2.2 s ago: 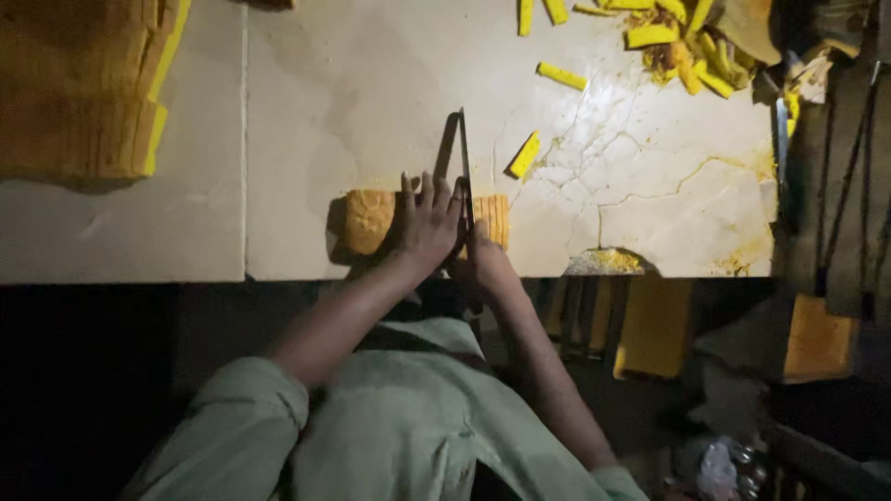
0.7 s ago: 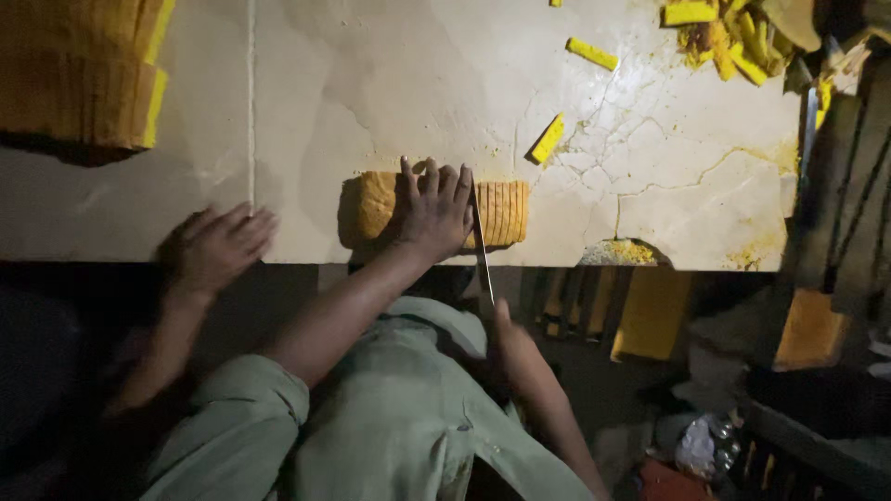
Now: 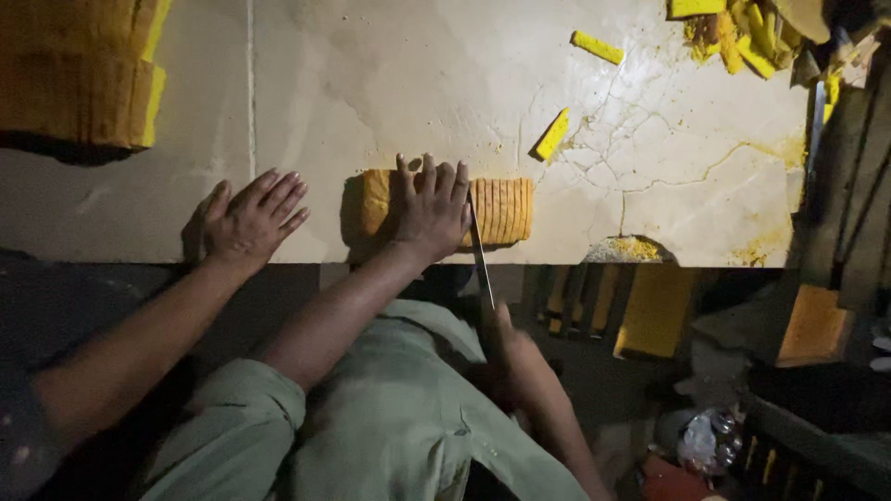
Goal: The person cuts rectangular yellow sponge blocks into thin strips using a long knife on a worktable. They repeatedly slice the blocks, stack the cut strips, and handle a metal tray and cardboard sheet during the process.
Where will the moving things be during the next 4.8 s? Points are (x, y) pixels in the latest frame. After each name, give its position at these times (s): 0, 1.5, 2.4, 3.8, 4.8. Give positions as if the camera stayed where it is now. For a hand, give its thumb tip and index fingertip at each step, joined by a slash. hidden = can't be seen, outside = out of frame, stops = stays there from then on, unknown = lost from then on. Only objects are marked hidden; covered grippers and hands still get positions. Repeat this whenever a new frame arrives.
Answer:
long black-handled knife: (484, 276) (466, 262) (457, 188) (440, 202) (445, 277)
narrow sponge cake block: (447, 207) (454, 210) (457, 219) (455, 231) (453, 220)
left hand: (466, 205)/(459, 163) (459, 211)/(447, 167) (449, 197)/(442, 161) (428, 197)/(428, 168) (430, 215)/(424, 176)
right hand: (467, 360)/(486, 299) (468, 338)/(479, 292) (452, 232)/(461, 224) (416, 264)/(444, 237) (430, 353)/(439, 302)

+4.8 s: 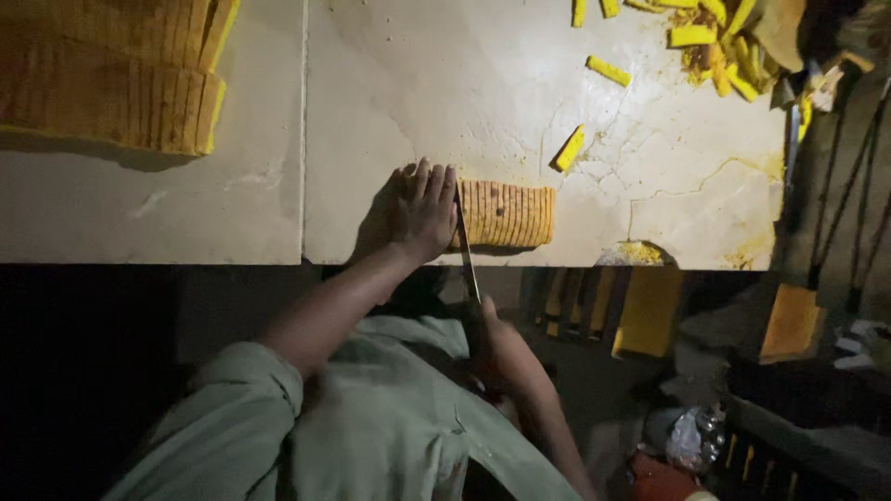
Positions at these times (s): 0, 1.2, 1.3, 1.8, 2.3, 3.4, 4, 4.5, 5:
long black-handled knife: (469, 267) (453, 184) (458, 232) (444, 179) (446, 208) (449, 252) (449, 178) (443, 193) (436, 194)
narrow sponge cake block: (473, 213) (482, 221) (484, 219) (482, 222) (486, 206) (484, 210) (496, 210) stops
left hand: (450, 209)/(446, 170) (439, 220)/(436, 183) (446, 212)/(442, 173) (443, 207)/(441, 164) (444, 196)/(439, 153) (438, 202)/(435, 156) (437, 204)/(432, 158) (437, 201)/(431, 157) (417, 213)/(409, 196)
right hand: (456, 341)/(464, 291) (442, 264)/(457, 228) (449, 309)/(462, 263) (437, 255)/(453, 227) (429, 288)/(455, 248) (437, 328)/(458, 287) (412, 266)/(442, 230) (414, 274)/(446, 242) (392, 283)/(425, 243)

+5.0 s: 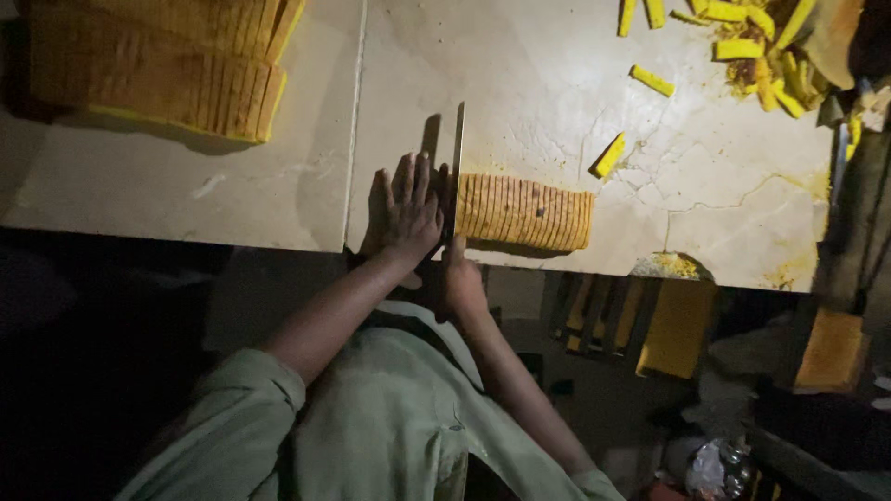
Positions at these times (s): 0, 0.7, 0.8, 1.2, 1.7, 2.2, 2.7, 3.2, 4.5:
long black-handled knife: (457, 192) (475, 173) (525, 165) (564, 259) (613, 177) (402, 181) (332, 160) (502, 231) (733, 132)
narrow sponge cake block: (511, 212) (512, 219) (512, 219) (512, 219) (512, 219) (346, 247) (197, 191) (126, 192) (126, 192)
crusty cake end slice: hidden (424, 189) (428, 183) (362, 148) (762, 46) stops
left hand: (437, 211)/(430, 194) (427, 182)/(418, 146) (431, 197)/(425, 159) (371, 175)/(358, 138) (533, 218)/(552, 171) (328, 283)/(282, 257) (170, 193)/(116, 151) (454, 238)/(461, 169) (461, 224)/(472, 142)
right hand: (409, 278)/(444, 240) (448, 257)/(468, 231) (490, 264)/(508, 233) (558, 321)/(572, 294) (612, 245)/(614, 239) (435, 238)/(433, 232) (381, 231)/(381, 211) (541, 280)/(546, 257) (732, 182)/(741, 169)

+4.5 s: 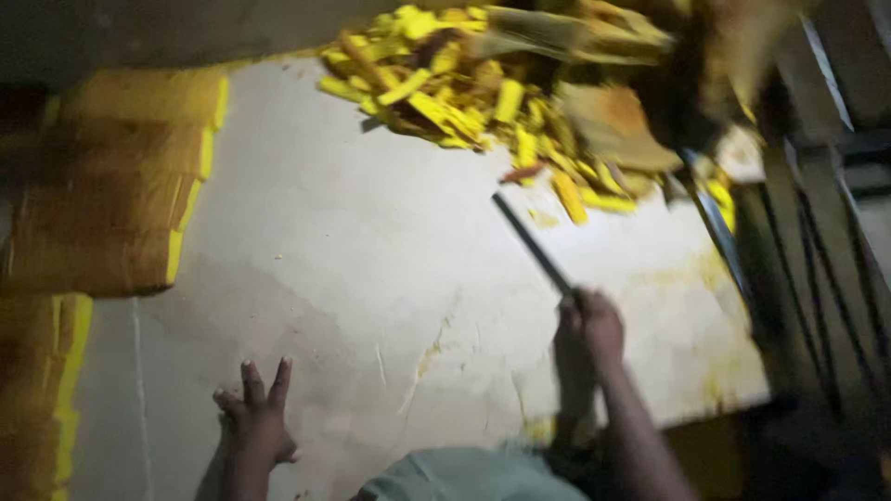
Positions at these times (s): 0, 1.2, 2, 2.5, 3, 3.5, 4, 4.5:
long black-handled knife: (543, 260) (555, 309) stops
metal baking tray: hidden hidden hidden outside (362, 461) (267, 437) (317, 413) (332, 438)
paper-backed sponge cake slab: hidden hidden hidden hidden (356, 454) (270, 426) (316, 410) (332, 438)
long dark metal spatula blade: (724, 250) (724, 250) (724, 250) (724, 250) (724, 250) (670, 286) (698, 315) (454, 350)
left hand: (289, 444)/(282, 359) (469, 470)/(457, 414) outside/(457, 449) outside outside/(212, 478) (252, 479)/(210, 442) (216, 433)/(162, 416) (225, 395)/(204, 375)
right hand: (567, 305)/(570, 290) (610, 479)/(617, 479) unknown

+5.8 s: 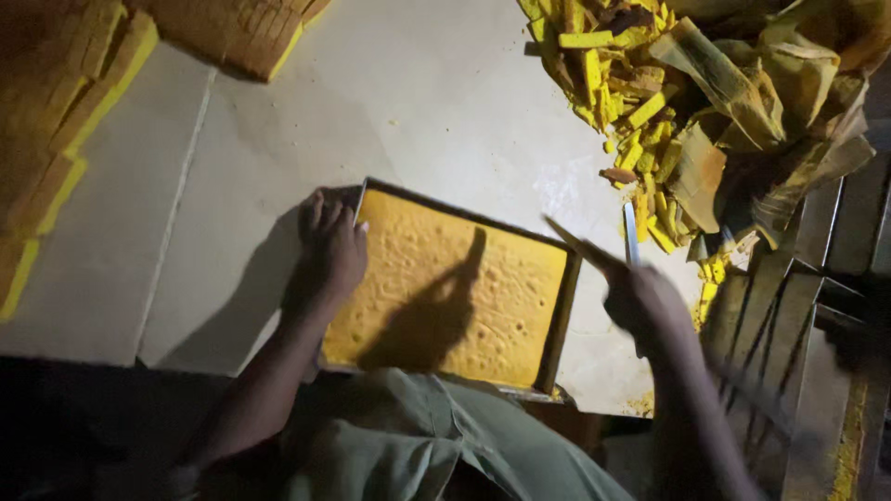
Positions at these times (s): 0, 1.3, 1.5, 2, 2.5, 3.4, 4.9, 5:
metal baking tray: (448, 292) (446, 295) (451, 302) (468, 298) (454, 280) (480, 304) (450, 290) (457, 286)
paper-backed sponge cake slab: (448, 292) (444, 293) (448, 301) (463, 292) (452, 274) (476, 300) (443, 286) (450, 280)
long dark metal spatula blade: (613, 271) (562, 337) (519, 408) (500, 417) (615, 444) (383, 357) (747, 355) (747, 355)
left hand: (366, 227)/(348, 211) (366, 195)/(381, 186) (377, 213)/(376, 189) (366, 265)/(352, 257) (358, 247)/(343, 244) (372, 196)/(375, 185) (353, 210)/(338, 204) (353, 209)/(335, 206)
right hand: (614, 292)/(584, 251) (559, 362)/(554, 332) (540, 438)/(546, 422) (411, 382)/(384, 359) (484, 410)/(481, 400) (375, 283)/(376, 233) (558, 283)/(563, 289) (567, 287)/(571, 295)

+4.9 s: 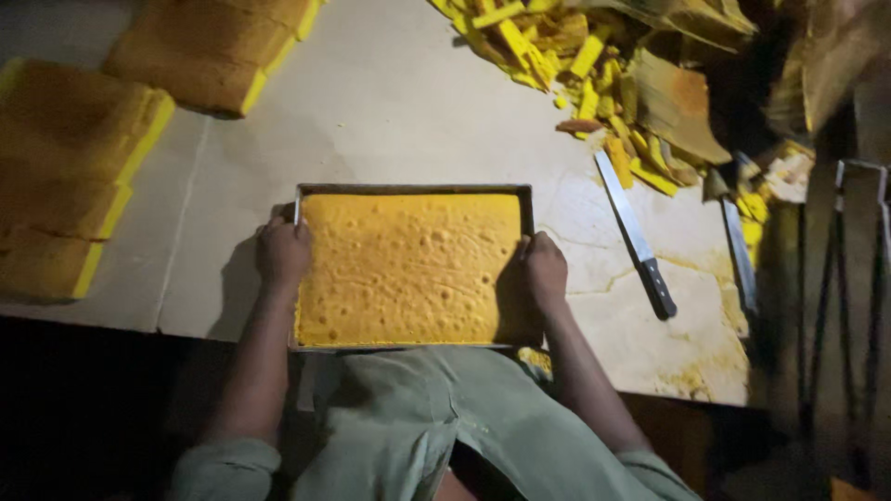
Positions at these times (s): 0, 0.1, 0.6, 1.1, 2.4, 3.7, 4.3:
metal baking tray: (414, 269) (413, 260) (397, 250) (389, 248) (488, 227) outside hidden
paper-backed sponge cake slab: (411, 269) (410, 260) hidden hidden (312, 194) (389, 231) (381, 226)
left hand: (305, 218)/(297, 219) (301, 215)/(292, 219) (243, 298)/(235, 264) (271, 249)/(280, 235) (343, 222)/(345, 196) (440, 299)/(444, 276) (298, 318)/(276, 288)
right hand: (523, 240)/(533, 246) (524, 237)/(534, 245) (534, 322)/(534, 301) (521, 270)/(519, 266) (620, 299)/(648, 249) (867, 281)/outside (507, 306)/(506, 305)

